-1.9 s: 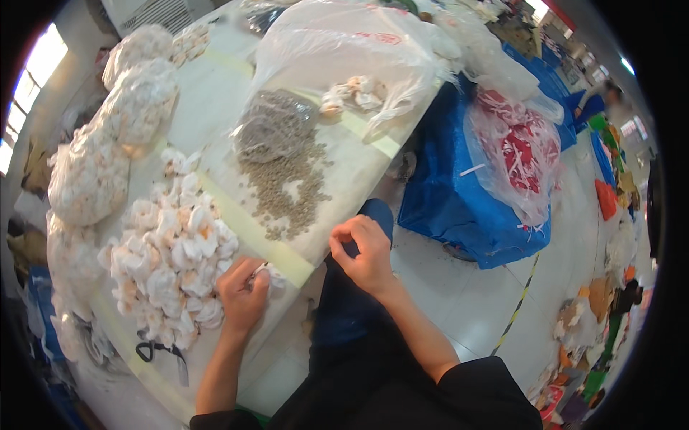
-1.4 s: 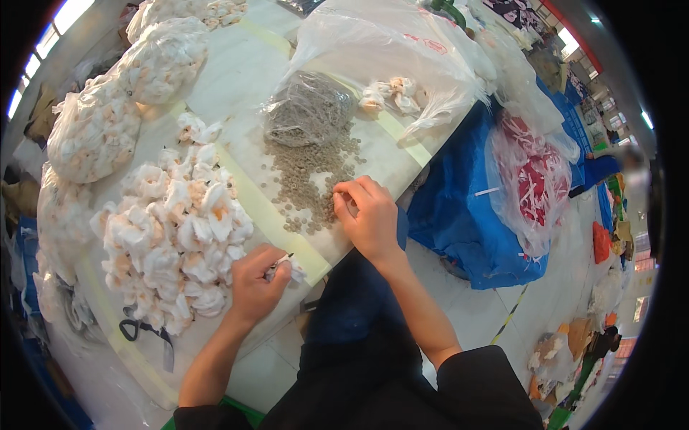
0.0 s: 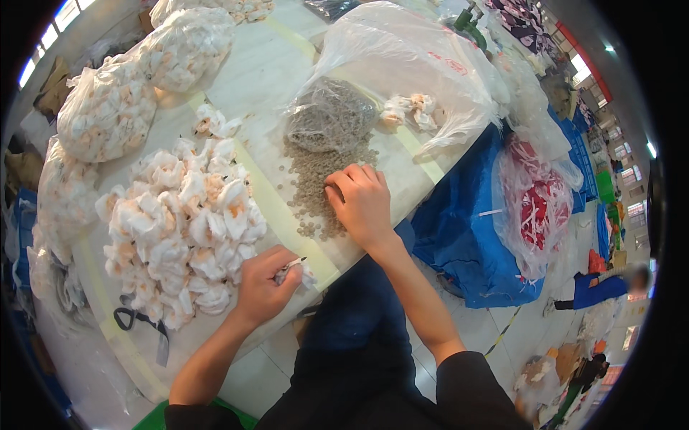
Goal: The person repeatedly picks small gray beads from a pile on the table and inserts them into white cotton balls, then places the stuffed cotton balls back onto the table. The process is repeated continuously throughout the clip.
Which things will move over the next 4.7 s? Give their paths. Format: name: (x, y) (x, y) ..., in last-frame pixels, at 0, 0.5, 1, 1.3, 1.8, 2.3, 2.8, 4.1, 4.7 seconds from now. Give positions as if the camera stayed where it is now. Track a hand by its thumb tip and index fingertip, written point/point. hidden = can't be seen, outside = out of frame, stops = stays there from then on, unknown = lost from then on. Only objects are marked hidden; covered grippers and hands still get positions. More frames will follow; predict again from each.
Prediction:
white fabric flower with dark stem: (294, 273) (291, 274) (295, 275) (296, 280) (300, 285) (304, 287) (165, 211) hidden hidden
left hand: (296, 269)/(300, 261) (293, 268)/(297, 259) (299, 268)/(302, 267) (301, 272)/(305, 266) (305, 278)/(302, 276) (309, 283)/(301, 281) (169, 234)/(161, 204) (321, 262)/(339, 244) (320, 267)/(333, 248)
right hand: (329, 190)/(332, 184) (320, 197)/(323, 195) (309, 259)/(307, 256) (313, 268)/(316, 261) (318, 275)/(320, 271) (319, 280)/(320, 274) (325, 261)/(322, 239) (295, 388)/(282, 388) (307, 394)/(298, 390)

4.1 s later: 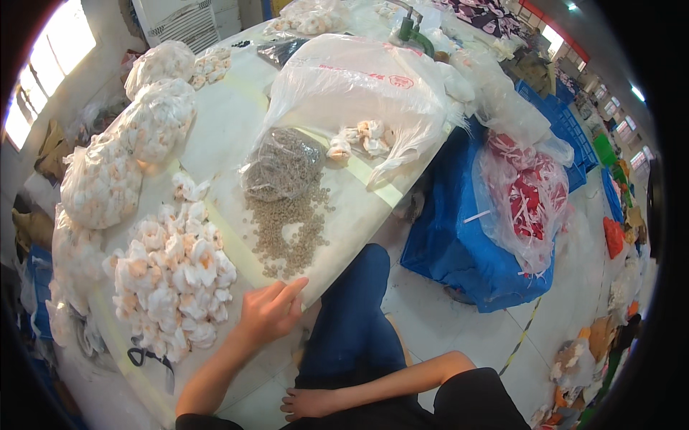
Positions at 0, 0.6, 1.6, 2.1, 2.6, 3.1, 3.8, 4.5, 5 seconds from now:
white fabric flower with dark stem: (340, 147) (340, 147) (340, 147) (340, 147) (340, 147) (340, 147) (337, 209) (272, 275) (275, 279)
left hand: (292, 297)/(304, 280) (293, 302)/(301, 284) (290, 297)/(297, 281) (291, 297)/(298, 282) (293, 295)/(299, 279) (296, 296)/(300, 284) (291, 304)/(285, 283) (274, 290)/(265, 264) (274, 295)/(269, 267)
right hand: (302, 414)/(290, 415) (312, 419)/(304, 416) (312, 406)/(310, 404) (304, 407)/(303, 406) (303, 406)/(302, 402) (293, 393)/(297, 384) (345, 225)/(349, 221) (281, 283)/(286, 278) (286, 286)/(290, 281)

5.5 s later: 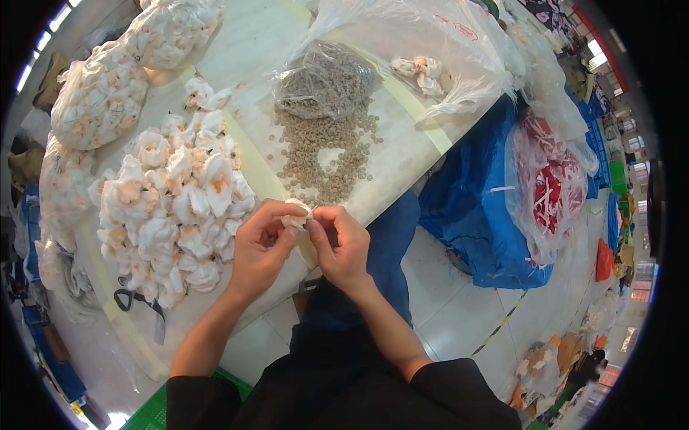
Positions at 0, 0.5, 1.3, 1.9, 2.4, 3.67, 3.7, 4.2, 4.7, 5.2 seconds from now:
white fabric flower with dark stem: (296, 214) (296, 216) (298, 218) (297, 241) (295, 252) (282, 230) (282, 230) (286, 228) (291, 231) (291, 235)
pile of small gray beads: (324, 156) (324, 156) (324, 156) (324, 156) (324, 156) (324, 156) (324, 156) (312, 160) (309, 162) (323, 175)
left hand: (293, 230)/(300, 216) (291, 232)/(297, 215) (296, 234)/(297, 214) (314, 242)/(310, 221) (307, 248)/(303, 244) (285, 223)/(283, 224) (284, 223)/(283, 224) (282, 218)/(294, 217) (297, 230)/(295, 229) (301, 232)/(298, 231)
right hand: (308, 220)/(314, 215) (306, 223)/(313, 219) (304, 234)/(318, 225) (303, 234)/(309, 229) (310, 235)/(315, 234) (304, 206)/(308, 197) (304, 207)/(309, 197) (293, 151)/(303, 116) (302, 154)/(306, 149) (362, 114)/(353, 136)

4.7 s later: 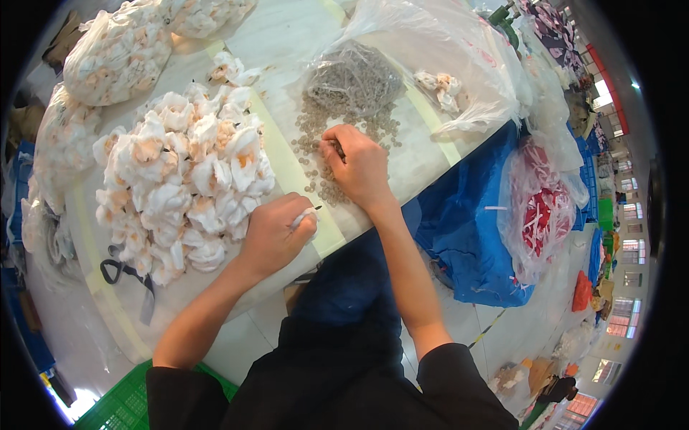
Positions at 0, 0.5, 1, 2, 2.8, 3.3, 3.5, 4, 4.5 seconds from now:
pile of small gray beads: (328, 154) (342, 168) (343, 168) (343, 167) (323, 150) (343, 147) stops
right hand: (322, 145)/(327, 141) (388, 117)/(376, 136) (405, 118)/(382, 123) (380, 135)/(373, 119) (322, 142)/(327, 138) (392, 78)/(380, 105) (409, 71)/(393, 94) (431, 76)/(385, 87) (380, 100)/(372, 95)

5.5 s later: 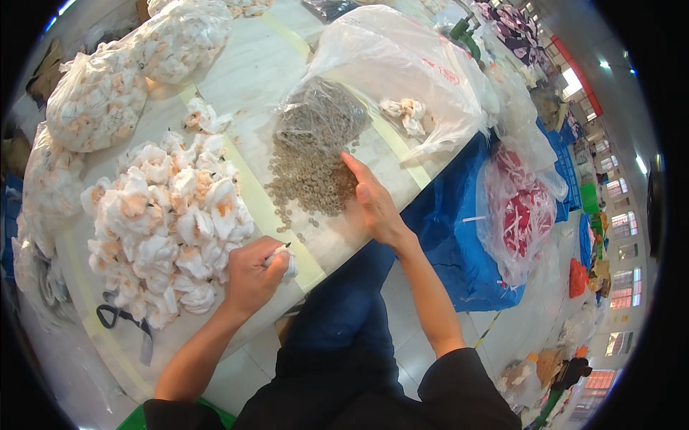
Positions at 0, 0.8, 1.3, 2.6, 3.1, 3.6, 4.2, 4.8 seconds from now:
pile of small gray beads: (317, 181) (322, 180) (322, 180) (298, 178) (301, 177) (294, 179) stops
left hand: (284, 254)/(282, 259) (281, 246)/(285, 254) (273, 246)/(281, 252) (287, 248)/(289, 246) stops
right hand: (355, 186)/(346, 158) (564, 317)/(552, 292) (552, 375)/(557, 350) (312, 180)/(316, 176) (318, 180)/(322, 174) (303, 176)/(307, 172) (306, 182)/(308, 174) (292, 187)/(293, 176)

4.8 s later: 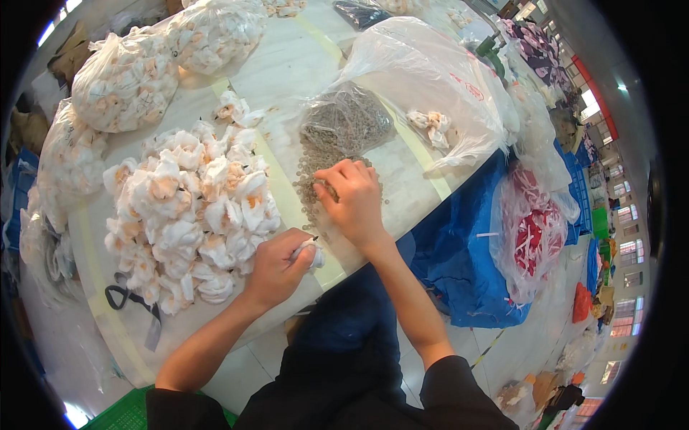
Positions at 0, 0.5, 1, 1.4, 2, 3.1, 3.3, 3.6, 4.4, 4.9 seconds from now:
white fabric flower with dark stem: (310, 254) (311, 254) (311, 254) (308, 251) (310, 253) (307, 253) (306, 252) (310, 252) (227, 199) (248, 209)
pile of small gray beads: (317, 178) (319, 175) (346, 180) (336, 176) (338, 182) (327, 180) (321, 175) (323, 179) (355, 178) (352, 175)
left hand: (312, 248)/(313, 247) (312, 249)/(313, 245) (312, 249)/(313, 246) (310, 247)/(310, 247) (311, 247)/(311, 247) (308, 247)/(308, 247) (309, 246)/(309, 247) (312, 247)/(312, 247) (217, 189)/(221, 168) (236, 198)/(255, 203)
right hand: (317, 188)/(318, 178) (324, 183)/(325, 178) (345, 195)/(364, 166) (327, 192)/(334, 183) (378, 140)/(364, 159) (323, 196)/(324, 167) (322, 184)/(326, 177) (328, 159)/(337, 171) (285, 219)/(282, 188) (298, 218)/(297, 188)

